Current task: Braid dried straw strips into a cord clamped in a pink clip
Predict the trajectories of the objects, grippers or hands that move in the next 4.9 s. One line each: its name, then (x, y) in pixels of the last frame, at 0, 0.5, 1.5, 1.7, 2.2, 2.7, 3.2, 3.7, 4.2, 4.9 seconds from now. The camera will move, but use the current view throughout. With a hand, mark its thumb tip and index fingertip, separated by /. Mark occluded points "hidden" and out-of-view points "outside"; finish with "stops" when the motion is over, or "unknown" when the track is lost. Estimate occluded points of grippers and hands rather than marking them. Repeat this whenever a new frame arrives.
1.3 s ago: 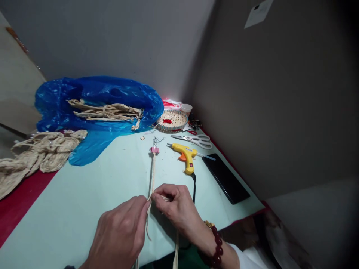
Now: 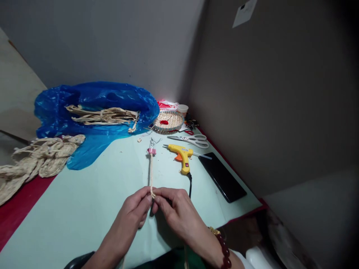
left hand: (155, 193)/(159, 194) (154, 191)/(152, 194) (159, 193)/(153, 197) (156, 192)/(151, 196) (152, 192)/(147, 187) (148, 191)/(148, 190) (148, 193)/(145, 205) (148, 208)/(153, 205) (144, 218)/(151, 204) (147, 219)/(156, 206)
right hand: (157, 196)/(146, 206) (160, 200)/(158, 214) (156, 214)/(152, 214) (157, 203)/(156, 197) (153, 192)/(153, 208) (152, 195)/(148, 206) (154, 196)/(150, 205) (152, 194)/(146, 206) (151, 195)/(149, 210) (151, 194)/(145, 205)

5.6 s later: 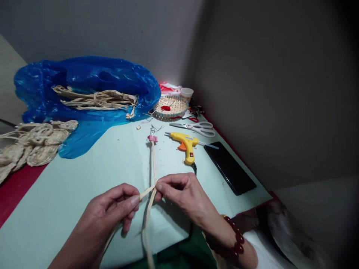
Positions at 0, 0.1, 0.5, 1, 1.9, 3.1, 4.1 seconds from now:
left hand: (144, 194)/(141, 200) (143, 192)/(140, 198) (135, 181)/(133, 183) (160, 182)/(157, 188) (153, 188)/(153, 193) (150, 190)/(148, 165) (163, 195)/(158, 193)

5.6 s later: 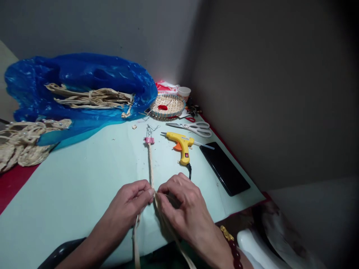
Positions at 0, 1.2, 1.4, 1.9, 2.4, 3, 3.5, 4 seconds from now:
braided straw cord: (152, 184) (146, 185) (144, 186) (141, 185) (144, 186) (149, 186) (149, 188) (150, 184)
left hand: (156, 187)/(149, 203) (147, 197)/(143, 212) (148, 197)/(139, 219) (144, 209)/(152, 203) (139, 206)/(142, 200) (152, 193)/(151, 193) (151, 190)/(147, 203) (153, 193)/(148, 206)
right hand: (161, 194)/(159, 201) (150, 192)/(151, 202) (149, 195)/(147, 206) (145, 193)/(136, 197) (148, 196)/(141, 202) (155, 192)/(152, 189) (161, 195)/(158, 205) (154, 216)/(147, 217)

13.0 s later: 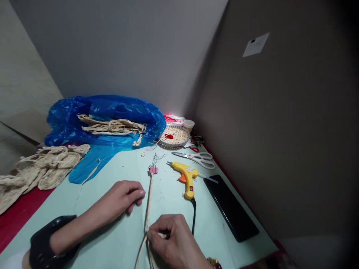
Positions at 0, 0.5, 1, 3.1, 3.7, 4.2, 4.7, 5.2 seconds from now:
braided straw cord: (148, 219) (147, 217) (147, 216) (133, 196) (130, 180) (141, 169) (154, 163) (153, 167)
pink binder clip: (153, 170) (153, 170) (153, 170) (155, 162) (158, 153) (160, 156) (159, 161) (156, 163)
left hand: (146, 190)/(142, 203) (147, 231)/(146, 235) (154, 223)/(147, 225) (129, 208)/(121, 217) (122, 187)/(113, 198) (140, 173)/(136, 179) (155, 167)/(155, 168) (153, 171)/(153, 176)
right hand: (153, 234)/(146, 248) (150, 225)/(145, 244) (150, 223)/(146, 238) (154, 156)/(156, 159) (160, 149)/(157, 150) (161, 151)/(160, 152) (160, 155)/(159, 156) (158, 158)/(157, 161)

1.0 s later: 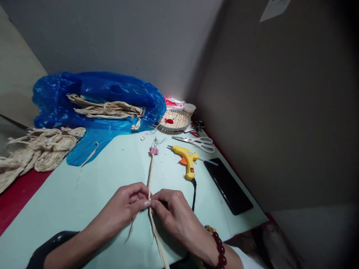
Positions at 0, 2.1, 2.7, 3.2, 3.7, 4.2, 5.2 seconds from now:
braided straw cord: (150, 194) (134, 177) (131, 163) (141, 152) (154, 146) (153, 151) (153, 155)
pink binder clip: (154, 151) (155, 145) (158, 136) (160, 139) (160, 144) (157, 147) (155, 162)
left hand: (157, 200)/(150, 202) (131, 188)/(124, 195) (123, 168)/(115, 179) (141, 155)/(137, 162) (155, 150)/(155, 151) (154, 153)/(153, 159) (152, 167)/(147, 173)
right hand: (152, 200)/(149, 213) (154, 139)/(156, 142) (160, 132)/(157, 133) (162, 134)/(160, 135) (161, 138)/(159, 140) (159, 141)/(158, 144) (155, 145)/(159, 149)

